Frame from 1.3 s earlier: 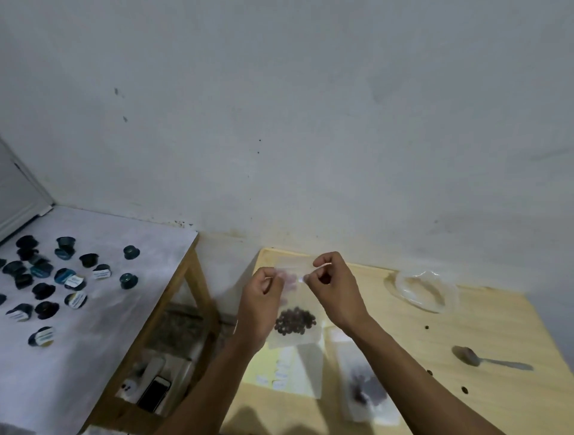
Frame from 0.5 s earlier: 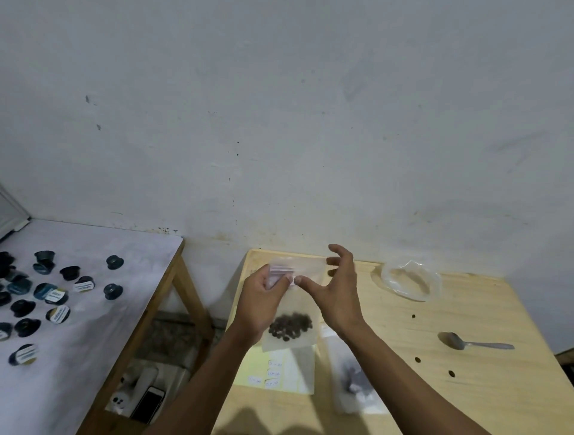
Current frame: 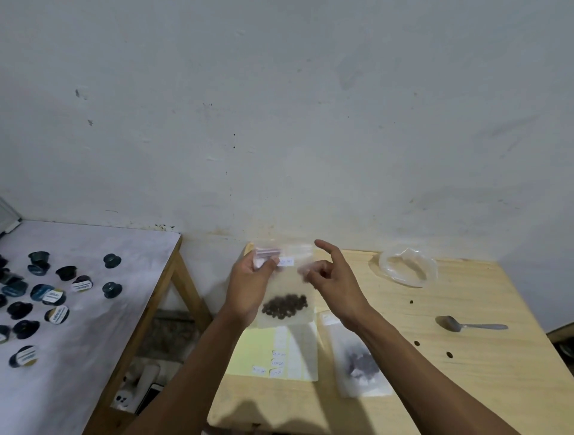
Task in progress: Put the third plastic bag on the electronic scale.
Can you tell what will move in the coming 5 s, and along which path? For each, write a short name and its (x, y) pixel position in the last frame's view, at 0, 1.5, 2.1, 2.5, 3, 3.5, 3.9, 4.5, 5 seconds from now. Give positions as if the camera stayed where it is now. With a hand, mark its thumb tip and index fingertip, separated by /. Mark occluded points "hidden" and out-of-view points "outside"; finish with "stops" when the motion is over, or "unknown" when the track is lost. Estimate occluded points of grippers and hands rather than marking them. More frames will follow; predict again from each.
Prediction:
clear zip bag of coffee beans: (285, 289) (297, 269) stops
clear zip bag of coffee beans: (356, 360) (356, 360) (356, 360) (332, 332) (225, 339) (206, 351) (226, 330) (208, 345) (235, 323)
small white label sticker: (286, 262) (297, 256) stops
small white label sticker: (259, 370) hidden hidden hidden hidden hidden hidden hidden (258, 293)
left hand: (276, 257)/(278, 249) (289, 282)/(271, 266) (326, 330)/(324, 326) (314, 297)/(317, 310) (200, 310)/(209, 316) (175, 322)/(182, 325) (201, 299)/(207, 305) (180, 316)/(190, 321) (208, 292)/(215, 297)
right hand: (307, 272)/(314, 241) (315, 280)/(319, 265) (368, 329)/(372, 321) (353, 312)/(355, 325) (272, 349)/(267, 342) (255, 363)/(253, 360) (275, 307)/(277, 312) (259, 365)/(254, 363) (264, 290)/(258, 293)

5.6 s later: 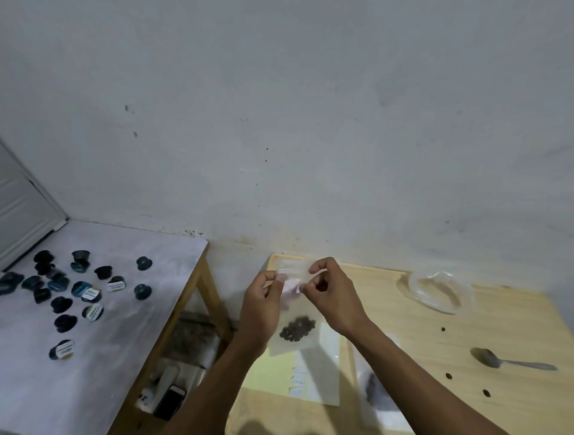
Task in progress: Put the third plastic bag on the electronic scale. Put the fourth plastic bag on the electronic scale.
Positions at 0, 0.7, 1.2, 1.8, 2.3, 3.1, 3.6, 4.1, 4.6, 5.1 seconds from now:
clear zip bag of coffee beans: (296, 314) (307, 311) (301, 302) (322, 287) stops
clear zip bag of coffee beans: (376, 389) (376, 389) (376, 389) (376, 389) (376, 389) (383, 371) (370, 374) (277, 341) (237, 348) (264, 342)
small white label sticker: (299, 288) (305, 288) (298, 280) (322, 274) stops
left hand: (281, 273)/(287, 278) (302, 282)/(300, 277) (288, 277)/(285, 270) (310, 301)/(301, 281) (312, 294)/(301, 279) (359, 357)/(353, 341) (347, 338)/(345, 352) (258, 321)/(261, 324) (217, 326)/(221, 329) (252, 315)/(255, 321)
right hand: (302, 285)/(312, 274) (307, 284)/(333, 255) (319, 311)/(323, 282) (330, 304)/(338, 280) (323, 298)/(334, 278) (400, 371)/(398, 371) (388, 348)/(395, 364) (316, 327)/(312, 332) (300, 371)/(293, 365) (320, 327)/(319, 331)

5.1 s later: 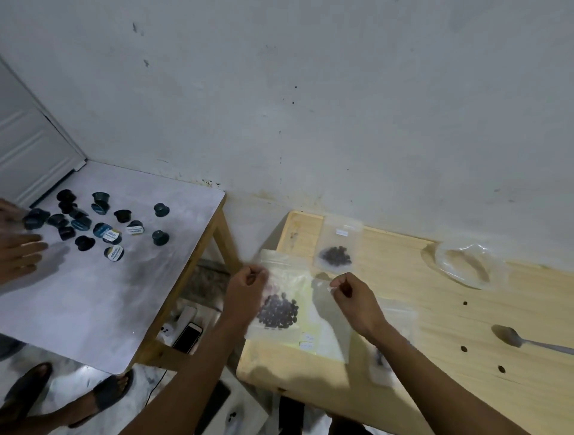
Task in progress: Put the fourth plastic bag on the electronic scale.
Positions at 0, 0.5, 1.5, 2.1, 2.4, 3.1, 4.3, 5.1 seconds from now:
clear zip bag of coffee beans: (279, 300) (332, 281) (334, 273) (330, 263) (345, 253) (340, 245) stops
clear zip bag of coffee beans: (397, 327) (397, 327) (397, 327) (397, 327) (397, 327) (397, 327) (382, 317) (257, 307)
small white label sticker: (330, 287) (334, 256) (335, 245) (329, 239) (349, 233) (342, 228) stops
left hand: (267, 272)/(270, 277) (319, 251)/(330, 247) (331, 239)/(334, 235) (315, 241)/(321, 236) (339, 266)/(331, 245) (334, 255)/(312, 234) (358, 286)/(360, 295) (234, 281)/(240, 287)
right hand: (336, 289)/(334, 293) (339, 252)/(347, 244) (337, 240)/(370, 226) (346, 279)/(349, 257) (359, 274)/(365, 249) (349, 261)/(356, 251) (406, 299)/(407, 306) (307, 349)/(300, 344)

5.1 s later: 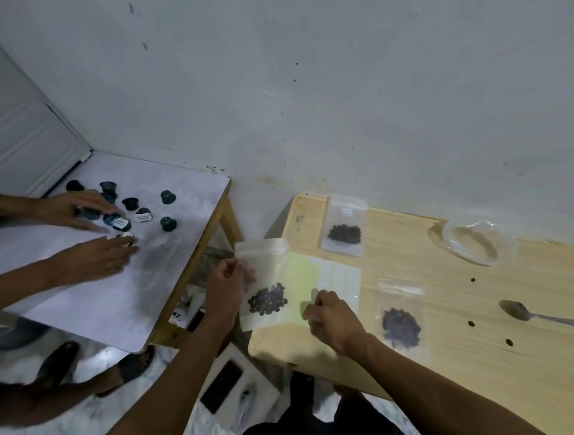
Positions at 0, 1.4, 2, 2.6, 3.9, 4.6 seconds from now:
clear zip bag of coffee beans: (265, 286) (358, 230) (359, 230) (361, 239) (347, 226) (347, 226)
clear zip bag of coffee beans: (401, 320) (401, 320) (401, 320) (401, 320) (401, 320) (399, 300)
small white label sticker: hidden (363, 209) (361, 208) (365, 219) (349, 210) (349, 210)
left hand: (242, 262)/(249, 268) (361, 208)/(361, 203) (356, 201)/(359, 196) (350, 241)/(341, 222) (377, 259)/(368, 251) (381, 279)/(378, 287)
right hand: (315, 327)/(308, 322) (366, 206)/(387, 195) (371, 204)/(389, 199) (388, 249)/(390, 227) (424, 270)/(435, 257) (419, 295)/(425, 280)

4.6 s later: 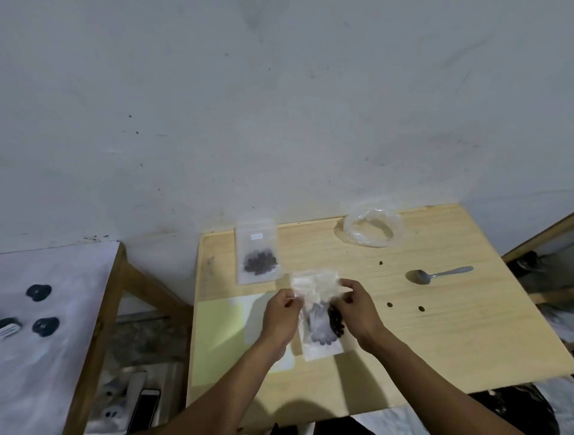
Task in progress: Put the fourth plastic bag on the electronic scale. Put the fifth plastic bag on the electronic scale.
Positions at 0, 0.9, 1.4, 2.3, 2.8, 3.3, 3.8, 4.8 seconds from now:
clear zip bag of coffee beans: (320, 314) (187, 340) (200, 319) (242, 282) (241, 282) (252, 281) (267, 268) (260, 252)
small white label sticker: hidden hidden (246, 302) (238, 252) (239, 253) (246, 255) (265, 251) (257, 236)
left hand: (299, 300)/(298, 308) (160, 330)/(166, 330) (173, 307)/(180, 306) (232, 250)/(238, 243) (235, 252)/(235, 247) (230, 255)/(236, 248) (263, 282)/(251, 259) (253, 262)/(234, 247)
right hand: (336, 301)/(338, 284) (248, 356)/(244, 353) (249, 298)/(250, 304) (247, 246)/(252, 239) (235, 252)/(269, 226) (263, 260)/(271, 234) (282, 273)/(288, 249) (270, 262)/(276, 242)

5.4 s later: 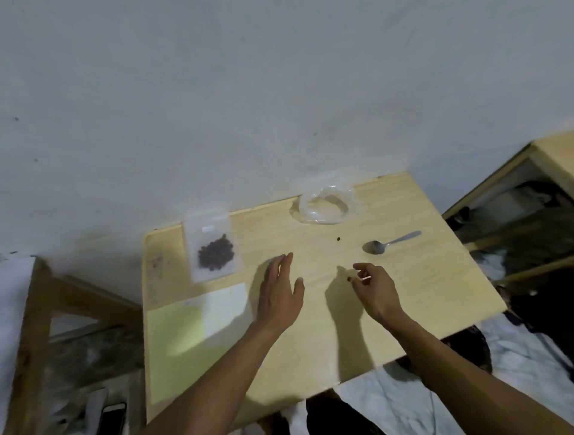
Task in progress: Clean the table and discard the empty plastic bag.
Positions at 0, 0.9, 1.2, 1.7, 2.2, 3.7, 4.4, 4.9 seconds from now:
left hand: (298, 277)/(288, 253) (319, 292)/(305, 270) (320, 292)/(305, 270) (319, 292)/(305, 270) (320, 291)/(305, 270) (406, 303)/(397, 278) (444, 303)/(437, 278) (441, 303)/(432, 279)
right hand: (353, 280)/(355, 266) (373, 259)/(374, 269) (353, 243)/(347, 246) (348, 241)/(345, 245) (360, 275)/(351, 272) (450, 324)/(444, 323) (535, 347)/(528, 347) (520, 283)/(518, 272)

